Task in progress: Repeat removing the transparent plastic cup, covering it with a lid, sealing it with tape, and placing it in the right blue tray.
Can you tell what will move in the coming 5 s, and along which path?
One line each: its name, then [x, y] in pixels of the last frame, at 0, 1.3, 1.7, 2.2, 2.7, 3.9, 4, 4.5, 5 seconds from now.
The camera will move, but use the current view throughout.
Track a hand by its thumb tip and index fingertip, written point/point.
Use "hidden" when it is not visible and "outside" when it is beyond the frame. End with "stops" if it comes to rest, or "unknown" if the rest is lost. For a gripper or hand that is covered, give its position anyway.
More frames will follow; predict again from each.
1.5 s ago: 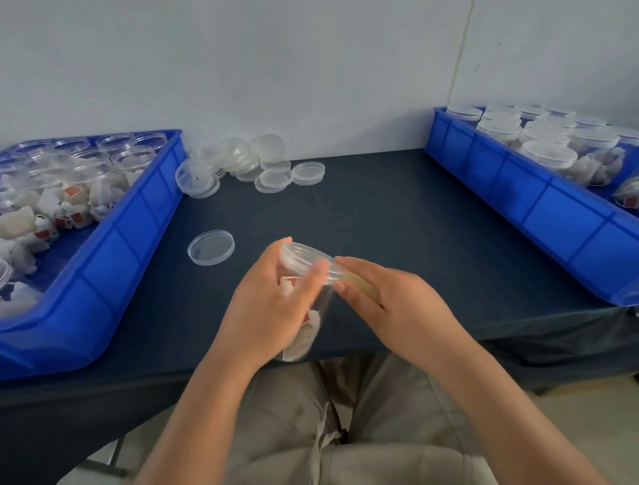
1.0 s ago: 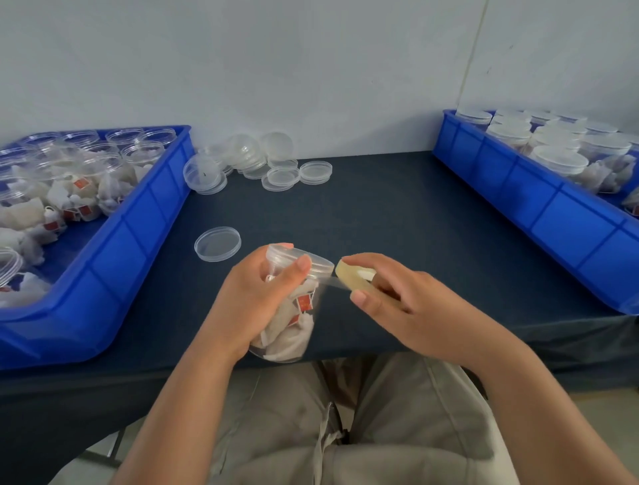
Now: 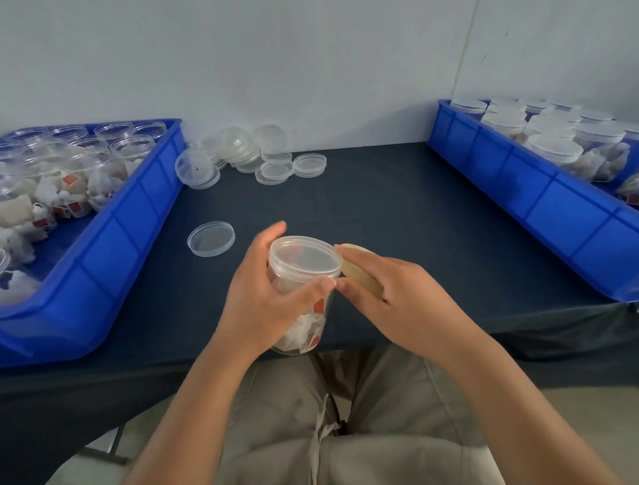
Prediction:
clear lidded cup of tea bags: [303, 297] [296, 298] [292, 296] [292, 300] [315, 284] [293, 314] [292, 311] [309, 324] [306, 329]
yellowish tape roll: [361, 272] [354, 271] [345, 265] [345, 270] [400, 271] [400, 263] [399, 266] stops
left hand: [326, 284]/[292, 226] [313, 286]/[306, 235] [323, 291]/[300, 216] [332, 298]/[299, 231] [342, 300]/[315, 252] [311, 276]/[285, 237] [309, 269]/[281, 233] [298, 250]/[287, 231] [261, 237]/[290, 242]
right hand: [338, 275]/[330, 244] [340, 279]/[339, 268] [337, 285]/[326, 283] [341, 285]/[325, 288] [357, 269]/[348, 274] [360, 279]/[351, 251] [358, 281]/[353, 259] [326, 269]/[317, 261] [325, 272]/[311, 264]

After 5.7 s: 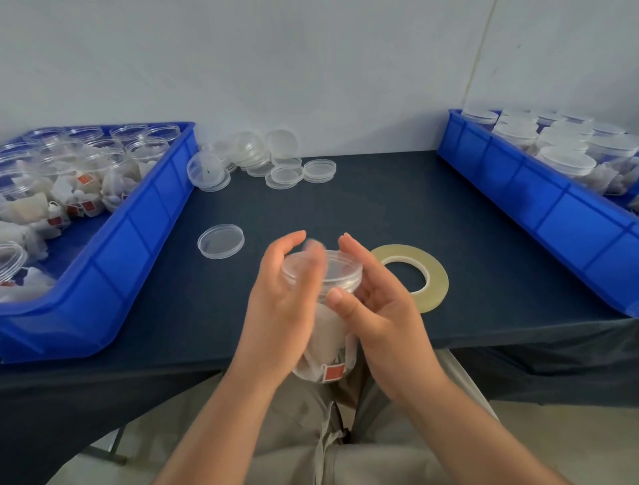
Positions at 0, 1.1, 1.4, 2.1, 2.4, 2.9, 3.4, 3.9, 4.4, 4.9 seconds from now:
clear lidded cup of tea bags: [323, 318] [316, 328] [385, 237] [621, 182] [603, 182] [592, 178] stops
clear cup of tea bags with white label: [18, 276] [18, 276] [18, 276] [18, 276] [18, 276] [18, 276] [18, 276] [18, 276] outside [32, 162]
left hand: [311, 244]/[312, 228] [313, 285]/[299, 229] [246, 250]/[268, 221] [304, 279]/[313, 260] [301, 281]/[309, 261] [325, 295]/[336, 283] [326, 289]/[329, 286] [93, 199]/[103, 209] [41, 292]/[17, 288] [88, 179]/[77, 186]
right hand: [324, 295]/[342, 242] [326, 327]/[326, 260] [380, 257]/[409, 183] [580, 180]/[620, 180] [579, 155]/[614, 159] [565, 158]/[617, 168] [433, 160]/[420, 178] [299, 299]/[326, 319] [296, 304]/[320, 323] [292, 302]/[307, 312]

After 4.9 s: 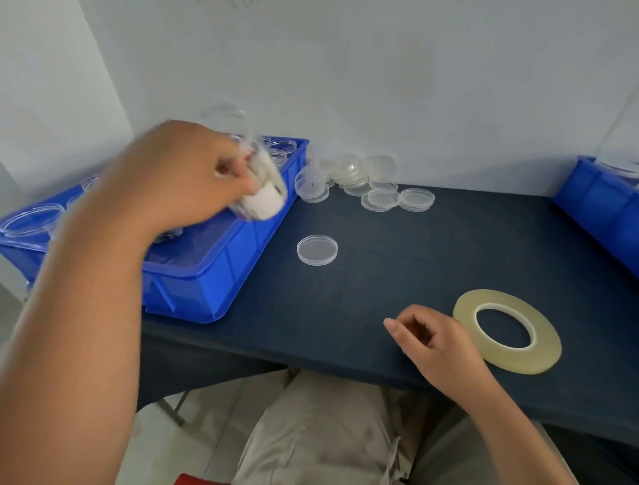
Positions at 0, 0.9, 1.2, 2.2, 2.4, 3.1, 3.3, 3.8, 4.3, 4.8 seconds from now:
clear cup of tea bags with white label: [245, 168] [396, 290] [396, 291] [402, 315] [406, 315] [395, 313] [394, 314] [401, 305] stops
clear round plastic lid: [318, 250] [321, 243] [346, 267] [413, 268] [415, 271] [416, 274] [416, 277] [407, 274] [417, 271] [414, 274]
left hand: [255, 183]/[246, 186] [340, 254]/[309, 216] [339, 269]/[359, 259] [431, 279]/[436, 248] [441, 282]/[424, 260] [442, 285]/[426, 265] [453, 298]/[421, 266] [427, 295]/[441, 267] [464, 275]/[428, 249] [445, 282]/[442, 259]
right hand: [389, 325]/[397, 337] [383, 325]/[406, 279] [383, 325]/[405, 280] [385, 322]/[409, 278] [375, 323]/[406, 278] [369, 318]/[394, 278] [370, 321]/[390, 284] [370, 312]/[399, 273] [381, 325]/[393, 297] [376, 316]/[389, 289]

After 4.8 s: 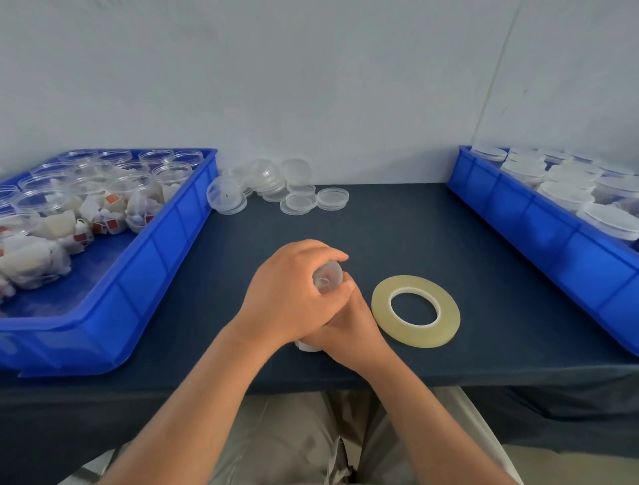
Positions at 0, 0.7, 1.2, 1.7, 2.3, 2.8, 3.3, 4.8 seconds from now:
yellowish tape roll: [415, 311] [415, 311] [412, 308] [390, 287] [377, 305] [384, 308] [382, 311] [376, 314]
clear cup of tea bags with white label: [318, 308] [315, 313] [318, 315] [315, 297] [315, 297] [317, 305] [329, 325] [316, 346]
clear round plastic lid: [321, 275] [318, 277] [320, 282] [311, 269] [311, 269] [317, 275] [335, 283] [324, 295]
left hand: [349, 278]/[347, 256] [343, 286]/[340, 254] [357, 299]/[345, 267] [372, 289]/[364, 279] [353, 286]/[355, 294] [342, 305]/[306, 264] [336, 300]/[316, 248] [321, 291]/[317, 280]
right hand: [294, 324]/[306, 293] [287, 337]/[313, 275] [394, 328]/[414, 333] [395, 314]/[411, 323] [379, 301]/[364, 294] [373, 307]/[365, 316] [372, 307]/[367, 319] [377, 316]/[363, 305]

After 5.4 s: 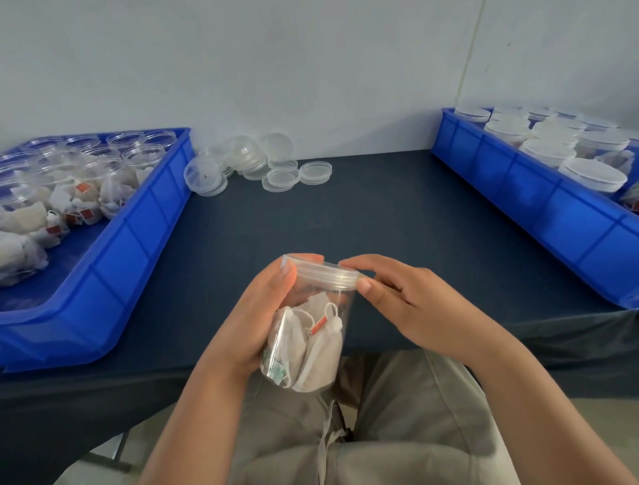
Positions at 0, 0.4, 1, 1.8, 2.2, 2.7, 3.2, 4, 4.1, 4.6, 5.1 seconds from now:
yellowish tape roll: [365, 280] [376, 278] [351, 280] [374, 287] [369, 289] [356, 288] [363, 278] [352, 281] [351, 283] [367, 281] [375, 280]
clear cup of tea bags with white label: [310, 327] [319, 301] [300, 299] [312, 327] [311, 305] [295, 302] [308, 323] [297, 305] [296, 305] [300, 322] [317, 307]
clear round plastic lid: [321, 273] [325, 259] [299, 255] [322, 277] [318, 263] [300, 259] [315, 274] [298, 259] [297, 259] [310, 275] [324, 262]
left hand: [295, 260]/[318, 264] [324, 270]/[313, 241] [316, 254]/[282, 223] [303, 264]/[318, 268] [321, 260]/[317, 244] [310, 256]/[290, 238] [302, 259]/[320, 273] [309, 257]/[281, 227] [304, 253]/[280, 228] [300, 263]/[300, 244] [299, 260]/[301, 234]
right hand: [361, 277]/[343, 267] [359, 274]/[351, 251] [349, 288]/[338, 263] [356, 287]/[342, 262] [340, 285]/[342, 255] [354, 290]/[346, 265] [353, 281]/[342, 262] [343, 296]/[336, 261] [343, 295]/[333, 266] [356, 286]/[347, 265] [348, 273]/[343, 248]

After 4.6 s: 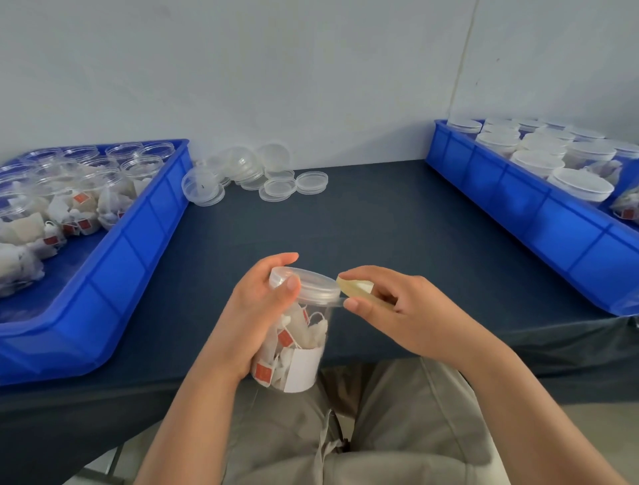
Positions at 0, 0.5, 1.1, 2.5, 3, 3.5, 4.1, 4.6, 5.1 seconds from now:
yellowish tape roll: [361, 291] [369, 290] [347, 298] [355, 303] [367, 295] [362, 298] [363, 289] [394, 275] [432, 247]
clear cup of tea bags with white label: [296, 332] [312, 317] [294, 309] [297, 310] [308, 319] [308, 300] [310, 304] [319, 322] [327, 343]
clear round plastic lid: [306, 285] [319, 273] [294, 268] [296, 269] [310, 277] [309, 270] [311, 273] [323, 287] [323, 292]
left hand: [295, 274]/[296, 254] [294, 270]/[296, 245] [299, 267]/[281, 237] [309, 273]/[283, 234] [316, 280]/[309, 255] [341, 306]/[298, 233] [343, 304]/[306, 255] [360, 318]/[314, 269] [357, 314]/[321, 280]
right hand: [350, 296]/[342, 275] [342, 284]/[338, 258] [346, 300]/[337, 266] [343, 306]/[340, 290] [347, 297]/[347, 286] [341, 297]/[346, 289] [359, 294]/[346, 298] [364, 282]/[356, 286] [412, 260]/[399, 249]

